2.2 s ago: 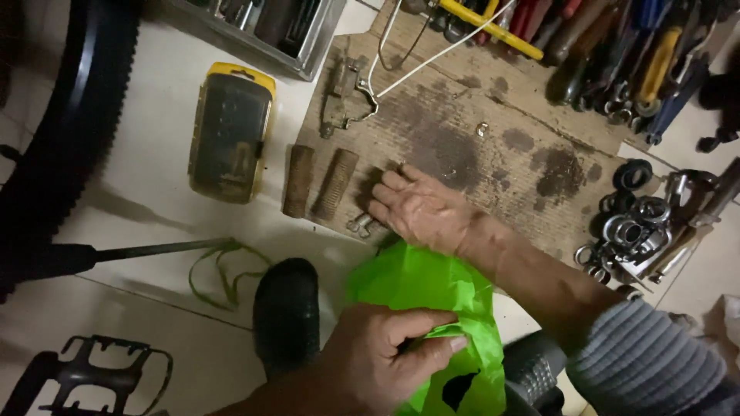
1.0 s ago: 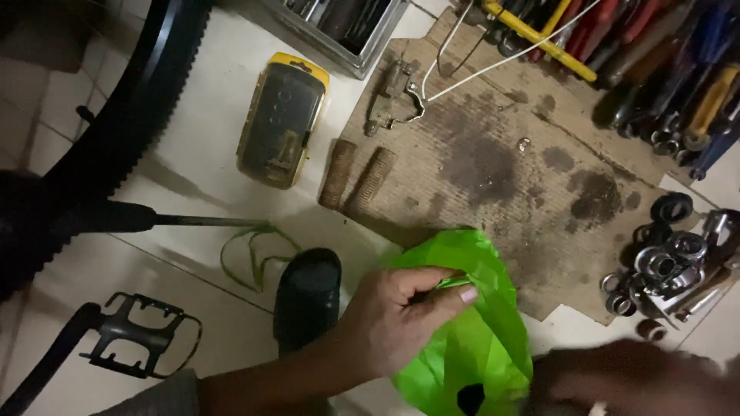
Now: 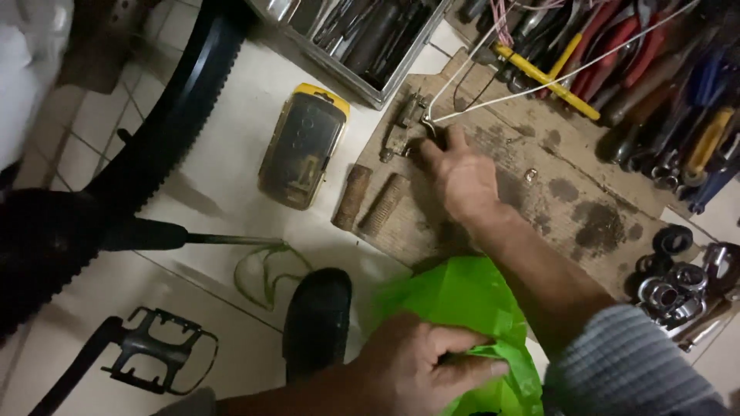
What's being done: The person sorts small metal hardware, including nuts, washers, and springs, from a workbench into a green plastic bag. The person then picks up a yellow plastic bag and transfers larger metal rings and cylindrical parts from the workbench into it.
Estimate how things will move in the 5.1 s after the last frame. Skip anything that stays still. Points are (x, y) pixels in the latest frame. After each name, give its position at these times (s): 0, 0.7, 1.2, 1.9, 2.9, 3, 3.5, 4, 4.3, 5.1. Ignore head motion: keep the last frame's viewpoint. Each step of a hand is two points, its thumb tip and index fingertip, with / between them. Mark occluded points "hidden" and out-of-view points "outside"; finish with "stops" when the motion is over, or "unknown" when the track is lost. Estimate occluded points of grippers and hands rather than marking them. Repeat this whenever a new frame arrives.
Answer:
green plastic bag: (465, 324) (473, 353) (473, 380) (462, 360) (450, 345) (453, 348) (472, 355) (472, 355) (472, 355) (488, 357)
metal front derailleur: (409, 125) (488, 219) outside (461, 378) hidden hidden hidden hidden hidden hidden
pair of brown handlebar grips: (369, 201) (369, 201) (369, 201) (369, 201) (368, 205) (367, 204) (404, 242) outside outside (507, 384)
left hand: (492, 374)/(482, 374) (497, 361)/(488, 365) (500, 334)/(476, 351) (491, 346)/(482, 339) (387, 250)/(358, 213) (383, 243)/(351, 204) (416, 295)/(395, 253) outside outside/(537, 408) (490, 415)/(500, 359)
right hand: (451, 154)/(431, 129) (524, 249)/(511, 238) outside (489, 414)/(468, 375) (450, 415)/(436, 379) outside/(444, 386) outside/(582, 392) outside outside outside/(519, 414)

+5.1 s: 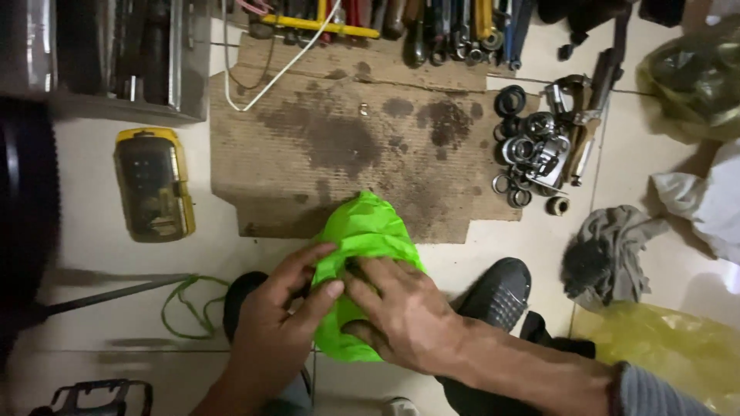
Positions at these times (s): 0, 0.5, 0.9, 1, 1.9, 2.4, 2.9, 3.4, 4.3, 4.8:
green plastic bag: (364, 260) (374, 276) (377, 273) (376, 274) (368, 279) (364, 214) (314, 178) (326, 172) (288, 140) (285, 172)
left hand: (334, 297)/(331, 252) (349, 307)/(344, 272) (347, 311)/(350, 305) (346, 310)/(348, 307) (328, 281)/(337, 278) (247, 245)/(282, 259) (315, 270)/(272, 212) (332, 264)/(231, 196) (196, 230)/(194, 196) (303, 281)/(242, 196)
right hand: (354, 327)/(344, 282) (383, 145)/(383, 133) (367, 112)/(365, 97) (377, 115)/(374, 96) (416, 303)/(415, 271) (412, 206)/(393, 209) (352, 163)/(331, 121) (374, 152)/(355, 136) (300, 166)/(311, 50) (335, 167)/(324, 142)

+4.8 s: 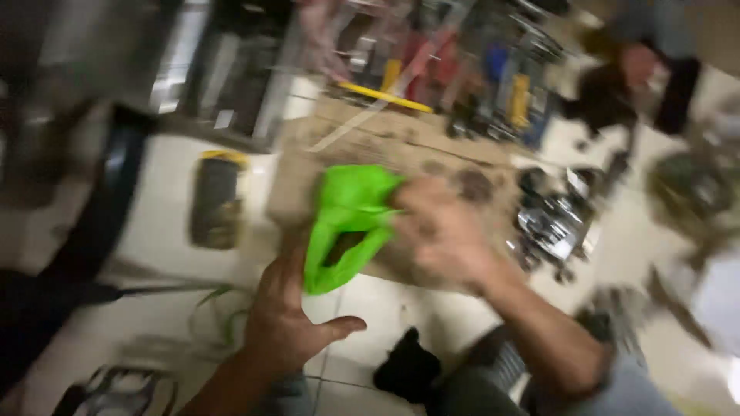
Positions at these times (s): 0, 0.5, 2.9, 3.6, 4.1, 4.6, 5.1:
green plastic bag: (349, 222) (331, 227) (317, 212) (336, 214) (334, 196) (332, 171) (337, 142)
left hand: (354, 321)/(322, 239) (267, 235)/(268, 218) (238, 230)/(233, 219) (271, 226)/(266, 213) unknown
right hand: (406, 230)/(400, 208) (399, 233)/(402, 222) (435, 329)/(410, 282) (445, 260)/(457, 217) (641, 370)/(717, 363) outside outside

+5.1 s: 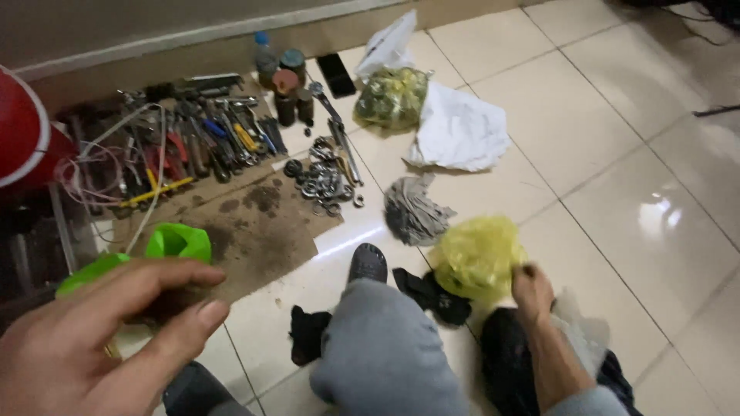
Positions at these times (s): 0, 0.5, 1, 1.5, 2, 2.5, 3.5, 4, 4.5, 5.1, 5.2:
yellow plastic bag: (478, 258) (489, 112) (315, 157) (290, 246) (322, 284) (327, 268) (338, 223) (340, 229) (349, 198) (361, 206) (363, 206)
grey stained rag: (416, 210) (416, 210) (416, 210) (416, 210) (416, 210) (422, 186) (406, 166) stops
short cylindrical metal collar: (358, 201) (358, 201) (358, 201) (358, 201) (358, 201) (358, 201) (352, 214) (337, 249) (350, 198) (332, 191) (332, 191)
left hand: (213, 321)/(210, 280) (300, 207)/(285, 175) (243, 221)/(225, 188) (253, 267)/(248, 247) (291, 281)/(292, 265) (297, 270)/(295, 261) (318, 204)/(316, 201) (317, 210)/(314, 198) (321, 212)/(326, 201) (327, 223)/(334, 201) (331, 223)/(337, 206)
right hand: (518, 266)/(518, 271) (588, 115)/(568, 97) (408, 90)/(378, 82) (313, 245)/(327, 168) (387, 249)/(369, 220) (400, 198)/(411, 185) (357, 218)/(347, 208) (346, 259)/(339, 247) (359, 219)/(357, 205) (369, 218)/(361, 189) (379, 212)/(373, 194)

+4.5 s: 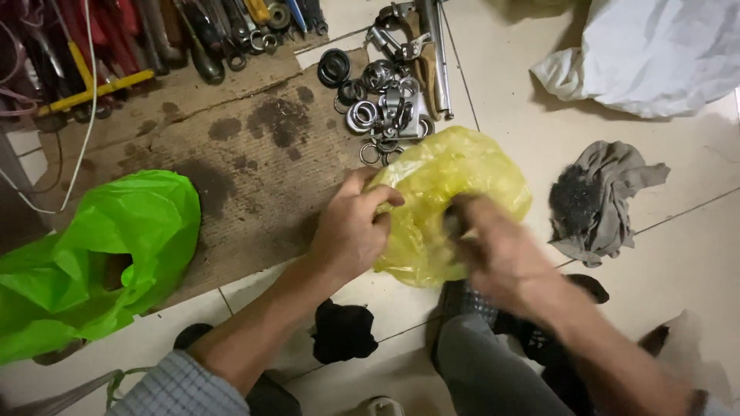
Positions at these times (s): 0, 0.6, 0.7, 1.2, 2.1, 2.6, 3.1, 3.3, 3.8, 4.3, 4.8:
yellow plastic bag: (449, 202) (456, 200) (457, 196) (459, 212) (439, 216) (455, 183) (447, 200) (447, 193) (451, 201) stops
short cylindrical metal collar: (453, 217) (427, 204) (427, 204) (427, 204) (427, 204) hidden hidden hidden hidden hidden hidden
flat metal bracket with holes: (401, 113) (401, 113) (401, 113) (401, 113) (399, 104) (439, 198) (437, 213) stops
shiny steel bearing cup: (363, 116) (363, 116) (363, 116) (363, 116) (363, 116) (363, 116) (363, 116) (351, 114) (365, 129) (368, 131) (376, 128)
bunch of metal rings and washers: (385, 148) (385, 148) (385, 148) (385, 148) (385, 148) (385, 148) (385, 148) (384, 134) (383, 107) (377, 110) (378, 112)
left hand: (391, 213)/(405, 194) (395, 231)/(415, 186) (401, 229)/(417, 192) (406, 243)/(419, 180) (396, 244)/(400, 192) (400, 238)/(397, 171) (411, 253)/(418, 190) (406, 259)/(413, 200) (403, 260)/(409, 204) (401, 261)/(406, 206) (399, 260)/(402, 206)
right hand: (453, 243)/(455, 211) (458, 208)/(462, 159) (474, 198)/(476, 167) (400, 149)/(406, 113) (395, 132)/(397, 105) (440, 226)/(442, 201) (387, 153)/(390, 122) (358, 157)/(349, 103) (370, 152)/(373, 117) (374, 155)/(370, 114) (374, 150)/(376, 110)

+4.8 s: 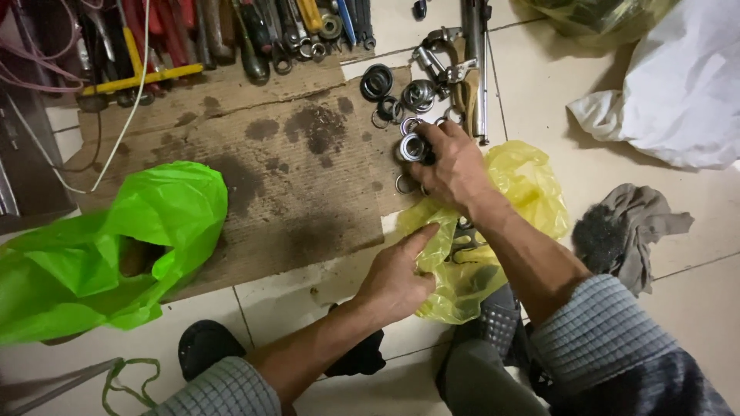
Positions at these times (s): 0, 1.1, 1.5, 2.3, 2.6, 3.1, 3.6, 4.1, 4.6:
yellow plastic bag: (486, 231) (475, 240) (479, 242) (478, 239) (478, 239) (474, 239) (468, 242) (474, 246) (514, 249)
bunch of metal rings and washers: (416, 132) (423, 159) (420, 159) (413, 157) (415, 159) (410, 158) (421, 158) (431, 155) (431, 155)
left hand: (427, 283)/(434, 228) (436, 284)/(444, 226) (431, 284)/(442, 230) (427, 286)/(440, 237) (424, 287)/(438, 238) (419, 286)/(432, 239) (419, 295)/(431, 242) (425, 296)/(440, 246) (475, 315)/(488, 253)
right hand: (408, 168)/(415, 130) (451, 185)/(455, 159) (419, 187)/(440, 154) (420, 182)/(412, 135) (410, 183)/(415, 141) (418, 183)/(415, 149) (416, 166)/(420, 142) (461, 203)/(495, 146) (582, 213)/(575, 201)

